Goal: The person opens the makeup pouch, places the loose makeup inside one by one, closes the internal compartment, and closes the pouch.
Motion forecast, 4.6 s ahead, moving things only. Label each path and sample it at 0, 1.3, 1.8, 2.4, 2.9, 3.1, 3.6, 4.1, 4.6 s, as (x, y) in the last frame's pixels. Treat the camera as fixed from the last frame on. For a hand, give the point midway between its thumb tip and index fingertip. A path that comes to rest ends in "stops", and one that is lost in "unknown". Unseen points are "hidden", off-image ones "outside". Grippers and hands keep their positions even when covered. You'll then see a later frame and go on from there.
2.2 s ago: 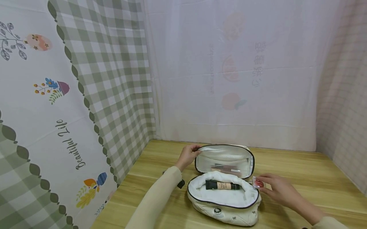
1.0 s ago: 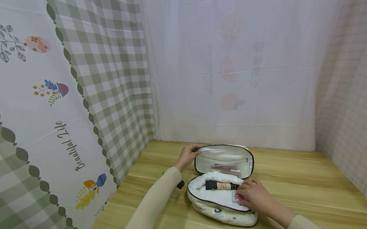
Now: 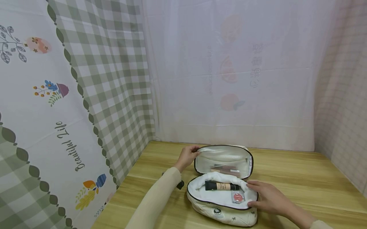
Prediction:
left hand: (205, 152) (205, 151) (205, 149) (201, 150) (182, 159) (175, 166) (175, 175) (175, 180) (175, 176)
right hand: (251, 196) (251, 203) stops

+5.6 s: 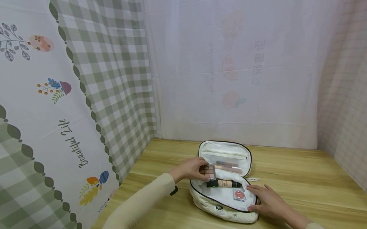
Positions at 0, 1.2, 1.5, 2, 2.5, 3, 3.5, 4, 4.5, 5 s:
nine-pan eyeshadow palette: (208, 172) (226, 195) stops
round white concealer pot: (164, 188) (164, 188) (164, 188) (164, 188) (164, 188) (164, 187) (164, 187) (176, 173) (202, 177) (209, 185)
left hand: (213, 174) (231, 199) (230, 199) (201, 170) (173, 184) (168, 190) (169, 190) (182, 178) (209, 180) (214, 189)

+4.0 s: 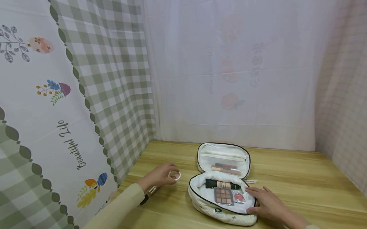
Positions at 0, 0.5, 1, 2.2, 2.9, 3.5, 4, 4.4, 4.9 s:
round white concealer pot: (175, 175) (201, 179) (208, 187) (207, 192) stops
silver lipstick tube: (153, 190) (153, 190) (153, 190) (153, 190) (153, 190) (157, 186) (164, 178) (193, 176) (211, 194)
left hand: (181, 179) (208, 182) (213, 191) (193, 174) (161, 184) (159, 190) (167, 181) (195, 179) (214, 197)

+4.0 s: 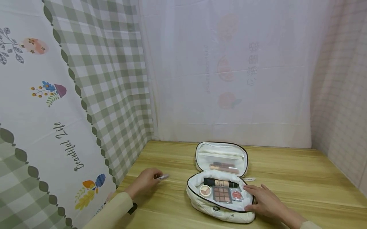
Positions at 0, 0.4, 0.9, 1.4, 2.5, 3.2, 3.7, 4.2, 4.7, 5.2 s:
silver lipstick tube: (162, 177) (192, 176) (209, 193) (209, 203) (205, 195) stops
left hand: (165, 181) (193, 178) (213, 195) (212, 203) (205, 174) (201, 154) (200, 151) (202, 147) (199, 151) (198, 150)
right hand: (248, 201) (248, 201) (248, 201) (248, 201) (249, 180) (252, 158) (251, 156) (249, 147) (249, 151) (250, 155)

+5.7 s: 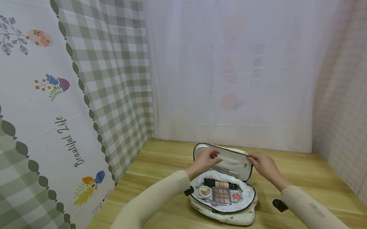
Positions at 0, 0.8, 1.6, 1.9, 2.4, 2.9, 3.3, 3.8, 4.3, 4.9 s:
left hand: (225, 158) (249, 170) (251, 171) (252, 169) (249, 168) (244, 166) (236, 164) (224, 162) (207, 157) (197, 155)

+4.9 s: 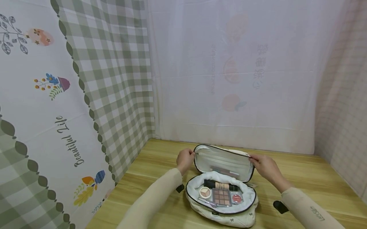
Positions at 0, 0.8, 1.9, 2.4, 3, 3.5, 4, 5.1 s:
left hand: (198, 156) (201, 148) (201, 151) (202, 149) (200, 159) (201, 169) (203, 191) (200, 198)
right hand: (254, 159) (253, 159) (252, 159) (254, 156) (252, 171) (253, 182) (253, 200) (246, 195)

